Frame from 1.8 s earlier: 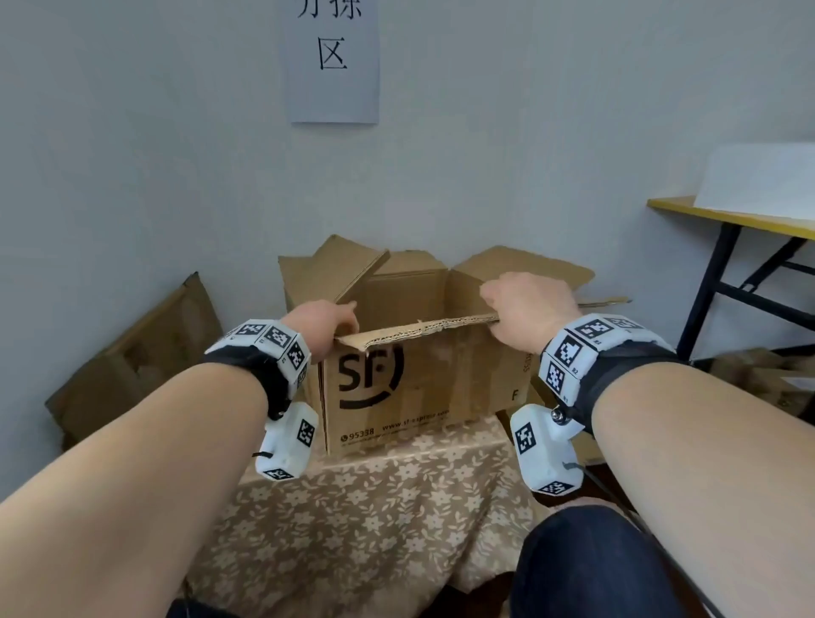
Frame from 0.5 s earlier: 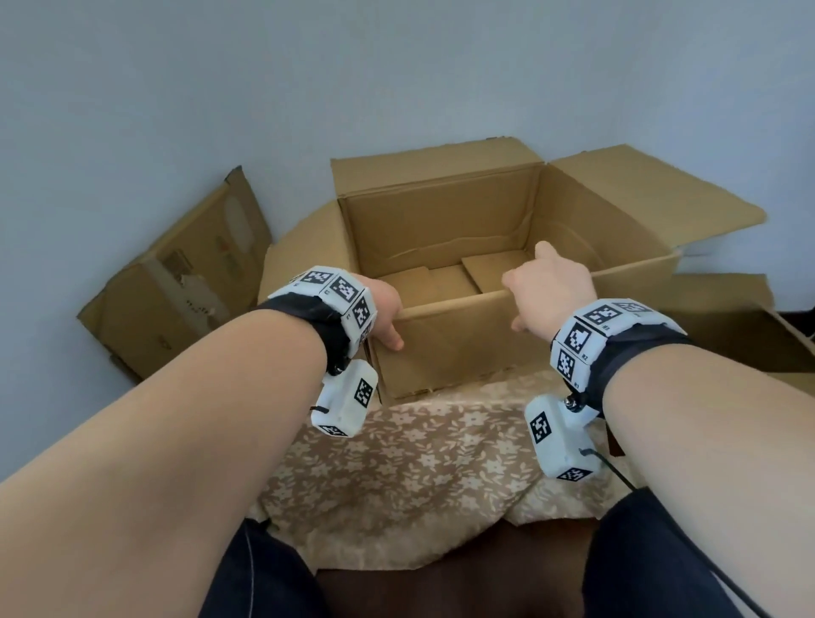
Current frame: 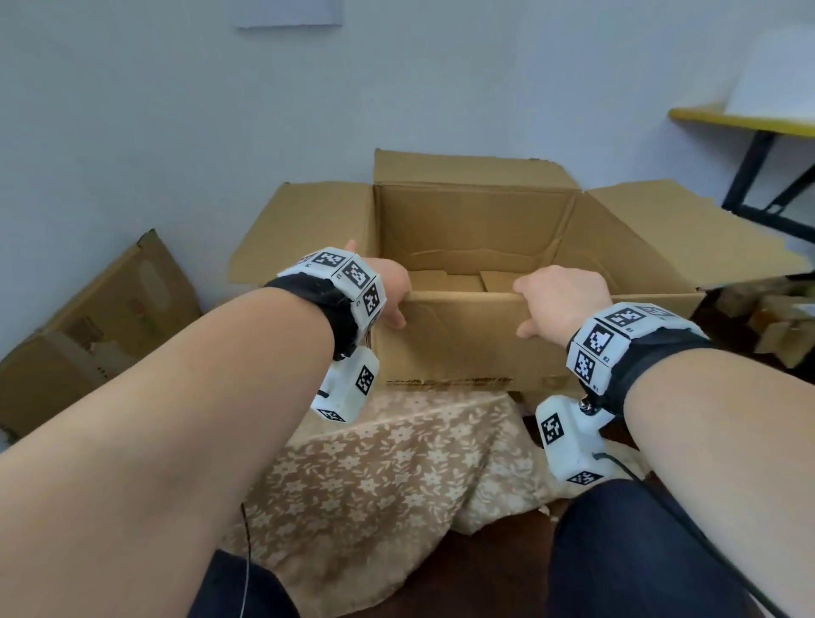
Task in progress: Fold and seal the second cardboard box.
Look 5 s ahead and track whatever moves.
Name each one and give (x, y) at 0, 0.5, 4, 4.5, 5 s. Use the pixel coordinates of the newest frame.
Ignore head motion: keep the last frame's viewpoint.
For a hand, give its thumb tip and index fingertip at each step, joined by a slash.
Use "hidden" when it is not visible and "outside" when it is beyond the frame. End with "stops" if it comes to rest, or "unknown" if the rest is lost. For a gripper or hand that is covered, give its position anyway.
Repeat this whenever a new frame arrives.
SF-logo cardboard box: (497, 274) (705, 319) hidden hidden (627, 376)
left hand: (408, 325)/(386, 310) (647, 320)/(629, 304) unknown
right hand: (521, 319)/(524, 307) (771, 377)/(779, 357) (589, 433)/(598, 420) (624, 432)/(634, 418) (621, 389)/(621, 388)

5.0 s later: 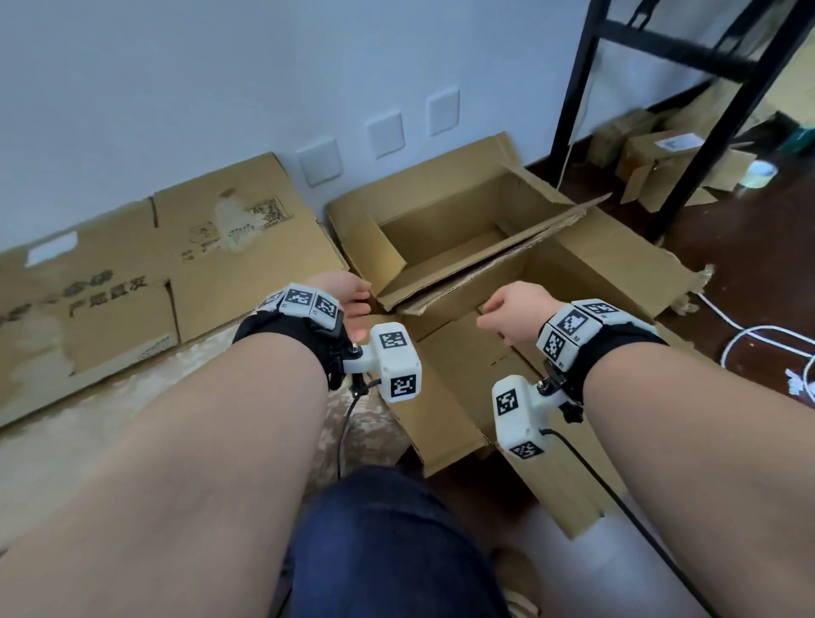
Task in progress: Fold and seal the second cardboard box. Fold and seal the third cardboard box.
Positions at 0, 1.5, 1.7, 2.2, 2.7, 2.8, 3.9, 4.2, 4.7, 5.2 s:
cardboard box with Chinese lettering and cherry logo: (140, 280) (140, 280) (140, 280) (140, 280) (182, 280) (181, 277) (82, 207) (74, 172) (112, 221) (104, 182)
left hand: (368, 293)/(374, 301) outside outside (51, 409)/(25, 373) (57, 391)/(49, 359) (15, 376)/(33, 346) outside outside outside outside
right hand: (478, 317)/(482, 311) (143, 327)/(160, 325) (167, 327)/(177, 325) (216, 329)/(207, 299) (196, 338)/(200, 295) (191, 339)/(199, 296) (97, 159)/(109, 158) outside/(17, 62) (43, 83)/(80, 129) (101, 79)/(123, 132)

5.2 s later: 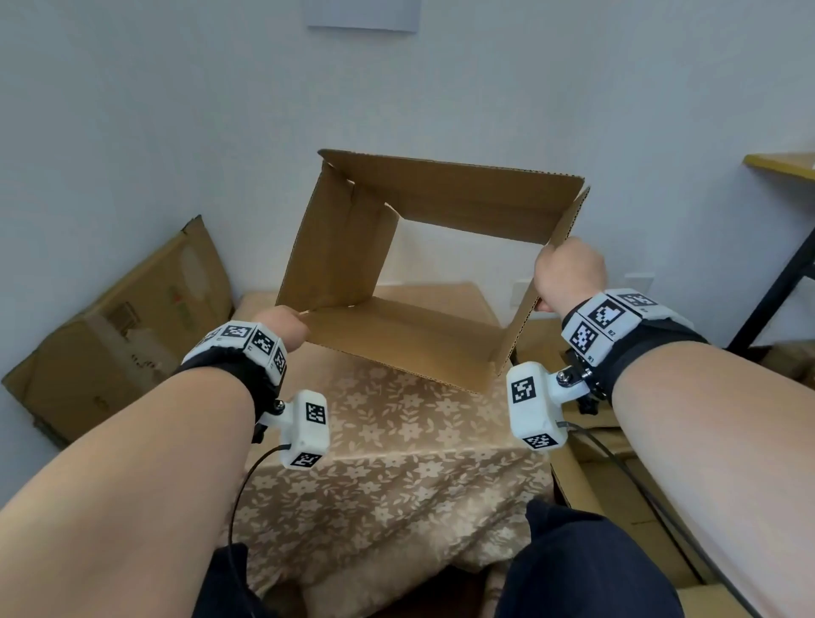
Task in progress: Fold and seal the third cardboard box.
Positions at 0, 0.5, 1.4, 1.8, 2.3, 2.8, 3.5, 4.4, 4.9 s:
cardboard box with Chinese lettering and cherry logo: (427, 268) (444, 271) (422, 239) (424, 276) (429, 269) (438, 294) (440, 282) (432, 315) (445, 321)
left hand: (297, 328)/(295, 320) (315, 328)/(308, 295) (290, 239)/(288, 210) (290, 229)/(286, 201) (280, 222)/(298, 175) (258, 219)/(285, 181) (248, 221)/(257, 186) (411, 322)/(392, 292) (393, 347)/(389, 324)
right hand: (552, 247)/(541, 269) (556, 237)/(549, 262) (571, 220)/(545, 199) (480, 253)/(500, 267) (525, 242)/(505, 240) (522, 207)/(497, 197) (526, 175)/(505, 161) (496, 275)/(475, 281) (488, 322)/(493, 314)

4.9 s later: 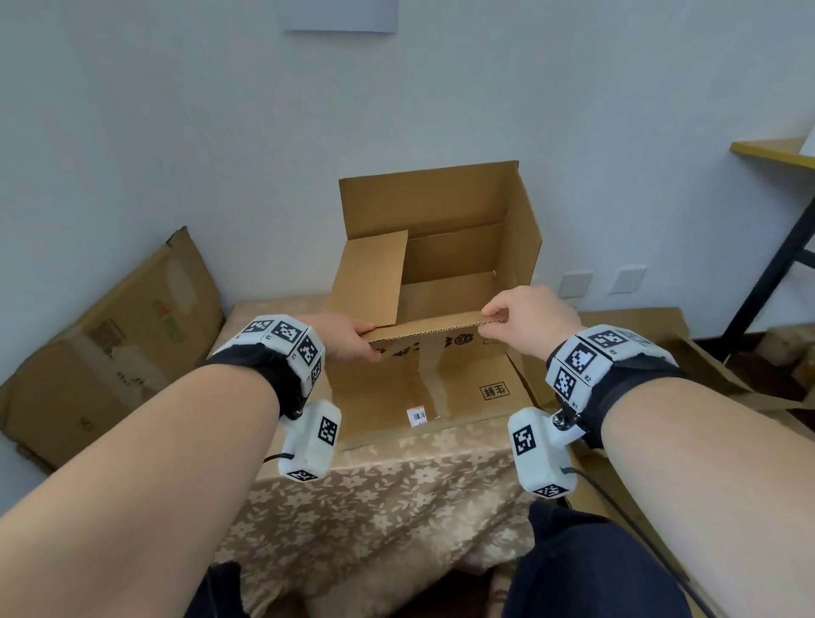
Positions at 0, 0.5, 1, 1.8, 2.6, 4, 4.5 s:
cardboard box with Chinese lettering and cherry logo: (433, 325) (427, 320) (427, 327) (423, 394) (427, 402) (432, 415) (435, 417)
left hand: (382, 354)/(378, 330) (384, 376)/(374, 310) (379, 316)/(376, 293) (344, 369)/(332, 347) (373, 398)/(357, 362) (388, 529)/(410, 399) (370, 499)/(416, 417)
right hand: (477, 324)/(482, 316) (469, 345)/(482, 306) (447, 339)/(459, 306) (446, 381)/(464, 368) (487, 372)/(518, 359) (484, 469)/(489, 390) (529, 493)/(482, 406)

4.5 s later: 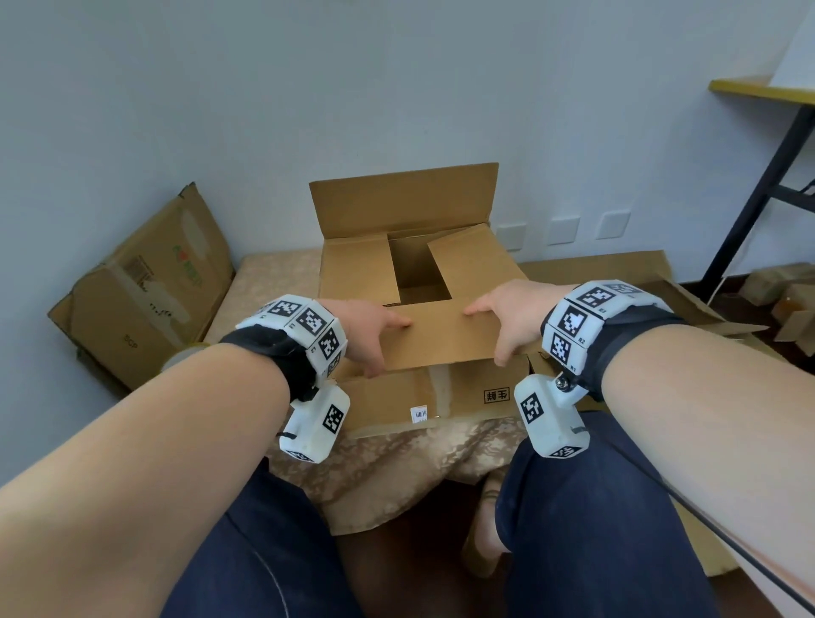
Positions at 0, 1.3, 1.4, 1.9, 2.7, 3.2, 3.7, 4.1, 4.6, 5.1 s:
cardboard box with Chinese lettering and cherry logo: (423, 312) (421, 300) (420, 300) (413, 298) (392, 297) (389, 306) (386, 307) (391, 305) stops
left hand: (371, 373)/(408, 318) (396, 295)/(370, 269) (406, 309)/(375, 270) (378, 310)/(347, 271) (338, 289)/(299, 257) (348, 301)/(306, 281) (349, 307)/(306, 284) (357, 265)/(331, 238) (358, 228)/(342, 179) (360, 223)/(346, 177)
right hand: (499, 364)/(464, 307) (487, 275)/(497, 267) (480, 278)/(498, 266) (454, 293)/(483, 259) (432, 280)/(466, 251) (432, 297)/(459, 266) (426, 297)/(459, 277) (426, 303)/(474, 296) (434, 286)/(456, 282) (438, 280)/(455, 285)

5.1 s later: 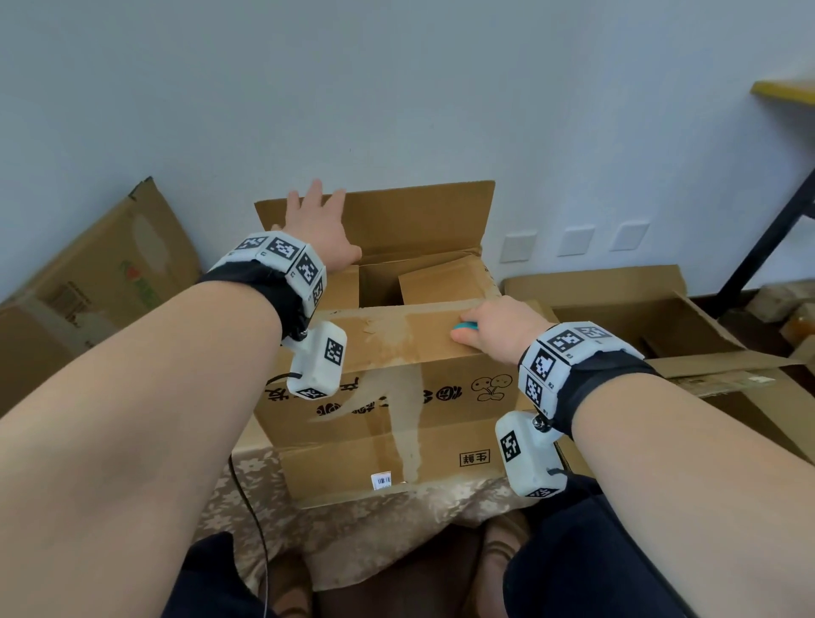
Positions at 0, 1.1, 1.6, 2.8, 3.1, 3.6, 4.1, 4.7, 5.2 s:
cardboard box with Chinese lettering and cherry logo: (395, 357) (394, 354) (383, 362) (399, 360) (404, 369) (400, 378) (402, 378) (394, 378) (389, 377)
small blue cutter: (466, 326) (462, 324) (471, 310) (503, 297) (513, 304) (471, 317) (428, 330) (405, 328) (369, 329)
left hand: (354, 250)/(338, 189) (345, 239)/(322, 183) (353, 281)/(340, 235) (298, 323)/(296, 300) (301, 326)/(300, 319) (295, 335)/(299, 327) (285, 339)/(288, 322) (278, 353)/(254, 317) (274, 356)/(257, 318)
right hand: (452, 327)/(470, 328) (449, 326)/(474, 328) (468, 309)/(479, 322) (494, 297)/(491, 288) (503, 305)/(497, 296) (499, 321)/(487, 329) (420, 320)/(409, 326) (402, 319)/(392, 322) (365, 321)/(358, 329)

